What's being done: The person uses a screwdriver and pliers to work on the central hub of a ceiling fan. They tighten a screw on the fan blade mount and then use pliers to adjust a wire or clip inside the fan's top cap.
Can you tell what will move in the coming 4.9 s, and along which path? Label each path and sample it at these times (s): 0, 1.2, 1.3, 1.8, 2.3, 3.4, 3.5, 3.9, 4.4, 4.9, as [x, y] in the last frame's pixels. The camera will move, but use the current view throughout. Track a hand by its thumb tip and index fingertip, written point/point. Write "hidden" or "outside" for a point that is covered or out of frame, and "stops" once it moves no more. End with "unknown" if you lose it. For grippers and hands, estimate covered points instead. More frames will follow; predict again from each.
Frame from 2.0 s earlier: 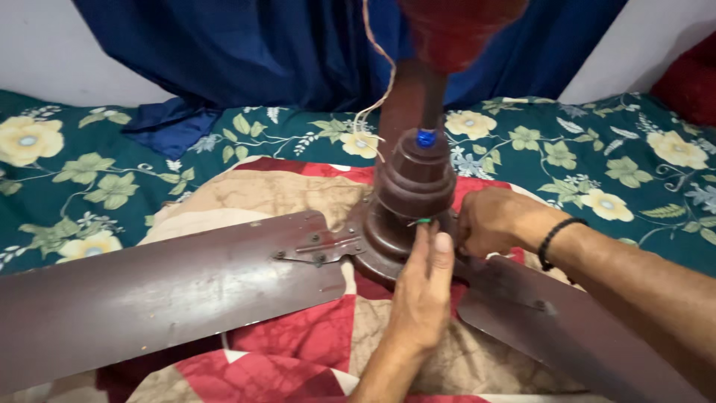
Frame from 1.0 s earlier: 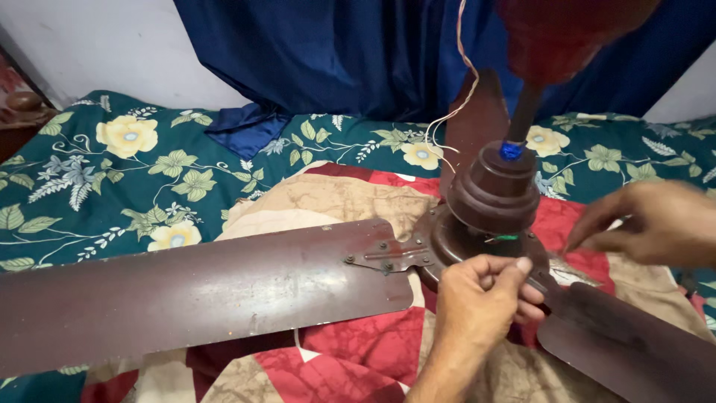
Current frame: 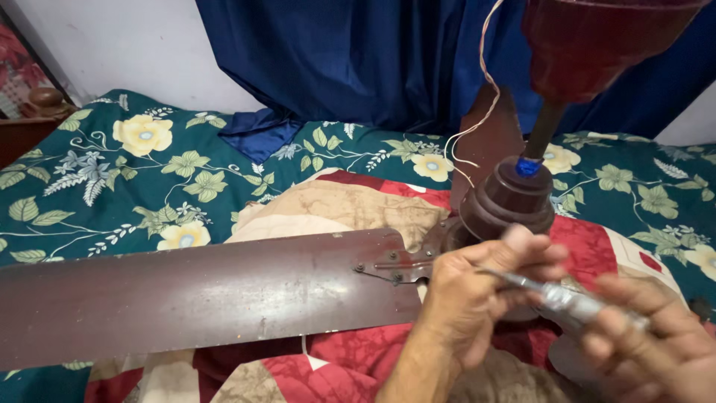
clear-handled tester screwdriver: [565, 300] [638, 247] [683, 264] [638, 267] [629, 267] [651, 265] [645, 260] [608, 264] [567, 268] [560, 260]
left hand: [513, 230]/[544, 243] [558, 276]/[567, 267] [554, 280]/[562, 256] [423, 231]/[555, 231] [413, 220]/[543, 211] [537, 269]/[561, 264] [540, 273]/[560, 264] [549, 262]/[549, 240] [581, 281]/[554, 237] [554, 265]/[563, 238]
right hand: [610, 326]/[606, 298] [573, 262]/[579, 263] [572, 250]/[613, 285] [707, 178]/outside [646, 207]/[676, 251] [670, 229]/[649, 268] [657, 229]/[637, 267] [599, 224]/[589, 260] [571, 264]/[559, 246] [569, 273]/[558, 256]

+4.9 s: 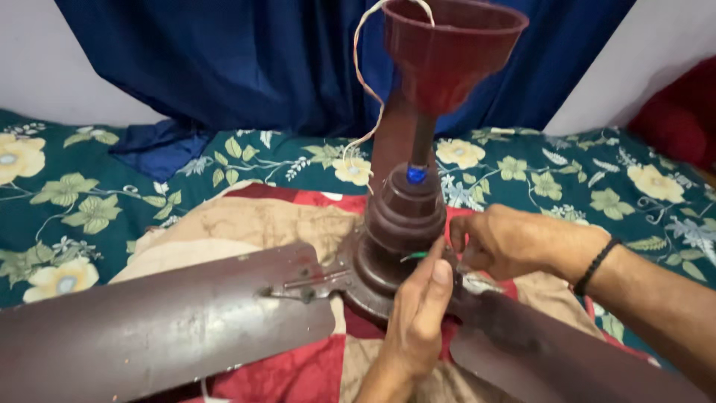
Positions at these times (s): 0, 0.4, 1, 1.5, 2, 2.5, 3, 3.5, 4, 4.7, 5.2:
left hand: [438, 274]/[456, 240] [440, 273]/[442, 248] [437, 275]/[440, 251] [446, 278]/[444, 250] [438, 268]/[447, 250] [459, 263]/[455, 249] [452, 252]/[454, 245] [442, 249]/[462, 262] [493, 340]/[438, 255] [504, 346]/[432, 262] [504, 342]/[431, 262]
right hand: [469, 270]/[460, 254] [476, 280]/[461, 260] [475, 277]/[485, 273] [470, 278]/[479, 266] [478, 281]/[476, 263] [484, 280]/[470, 261] [493, 276]/[478, 265] [470, 269]/[473, 255] [472, 272]/[471, 256] [463, 278]/[463, 257] [463, 265]/[463, 249]

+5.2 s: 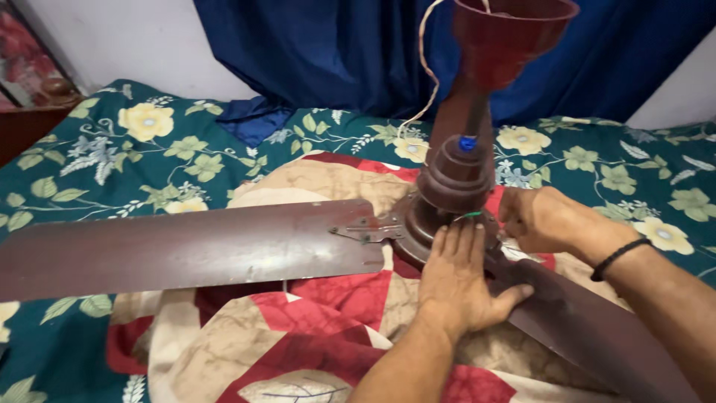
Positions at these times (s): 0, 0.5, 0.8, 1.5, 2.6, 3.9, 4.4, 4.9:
right hand: [501, 227]/[503, 214] [500, 233]/[508, 221] [495, 233]/[506, 222] [501, 238]/[513, 232] [501, 226]/[517, 220] [499, 228]/[507, 214] [496, 228]/[507, 217] [503, 215]/[500, 221]

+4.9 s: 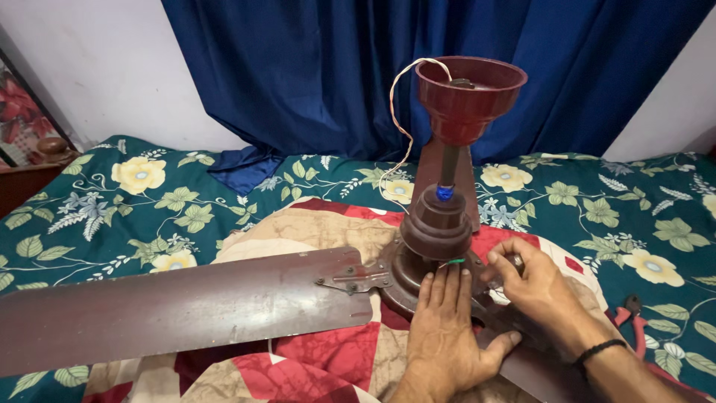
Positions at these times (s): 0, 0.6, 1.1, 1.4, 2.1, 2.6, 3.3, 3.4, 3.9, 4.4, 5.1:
clear-handled tester screwdriver: [509, 264] [554, 243] [537, 288] [542, 277] [601, 309] [553, 299] [532, 280] [529, 276] [518, 272] [520, 264] [532, 262]
left hand: [516, 341]/[460, 268] [513, 340]/[458, 270] [512, 319]/[491, 263] [537, 294]/[539, 267] [565, 269]/[560, 283] [353, 271]/[455, 231] [499, 281]/[506, 278] [491, 281]/[503, 281] [452, 270]/[477, 254] [388, 280]/[483, 218] [387, 270]/[488, 210]
right hand: [489, 255]/[488, 261] [614, 213]/[587, 209] [564, 254]/[554, 247] [558, 245]/[544, 238] [533, 269]/[524, 286] [528, 249]/[535, 293] [583, 214]/[535, 218] [604, 210]/[534, 196] [545, 223]/[540, 203] [658, 224]/[526, 199] [683, 217]/[538, 186]

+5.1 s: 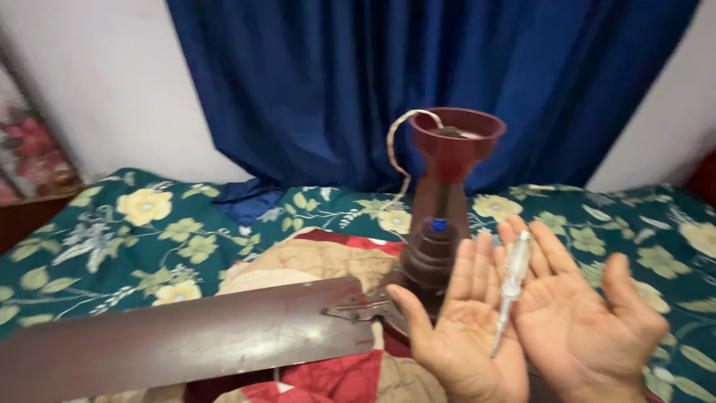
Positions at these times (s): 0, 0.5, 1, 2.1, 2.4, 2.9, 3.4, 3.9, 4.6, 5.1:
clear-handled tester screwdriver: [511, 285] [598, 289] outside outside outside hidden hidden hidden hidden hidden
dark metal bolt: hidden outside hidden [704, 372] [705, 312] [567, 234] [484, 206] [455, 212] [459, 121] hidden
left hand: [384, 293]/[474, 239] [480, 266]/[563, 242] [651, 279]/[704, 302] [667, 330]/[691, 377] [681, 296]/[702, 312] [564, 232]/[558, 228] [486, 206]/[487, 196] [460, 213]/[455, 214] [445, 118]/[451, 115] [440, 68]/[446, 82]
right hand: [633, 248]/[517, 219] [629, 265]/[608, 235] outside [701, 378]/[708, 383] [702, 327]/[705, 329] [578, 257]/[564, 246] [488, 233]/[482, 246] [458, 252]/[462, 248] [521, 167]/[513, 159] [521, 90]/[509, 97]

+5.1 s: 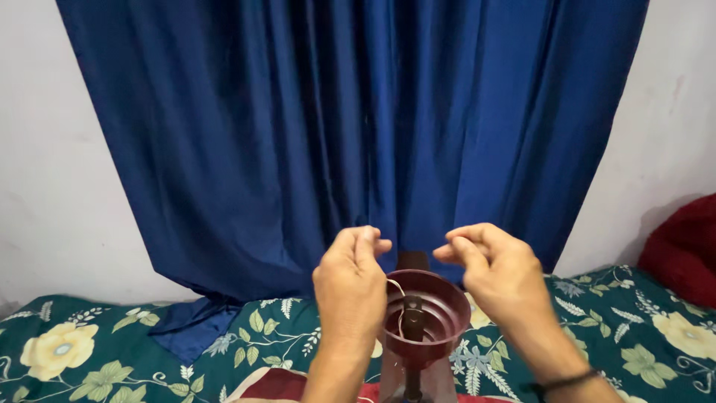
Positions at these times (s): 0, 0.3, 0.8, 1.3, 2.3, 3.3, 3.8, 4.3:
dark metal bolt: hidden hidden hidden [397, 324] [413, 325] [409, 320] [421, 320] [429, 324]
maroon fan canopy cup: [422, 317] [422, 314] [430, 370] stops
left hand: [365, 233]/[377, 239] [376, 243]/[386, 255] [342, 261]/[360, 273] [387, 326]/[388, 311] [408, 338]/[405, 321] [404, 327]/[406, 316] [408, 300]/[399, 280] [413, 301]/[416, 286]
right hand: [458, 241]/[448, 245] [446, 248]/[435, 249] [444, 271]/[433, 264] [438, 304]/[426, 302] [428, 301]/[432, 319] [432, 324]/[415, 322] [438, 314]/[428, 313] [448, 320]/[445, 308]

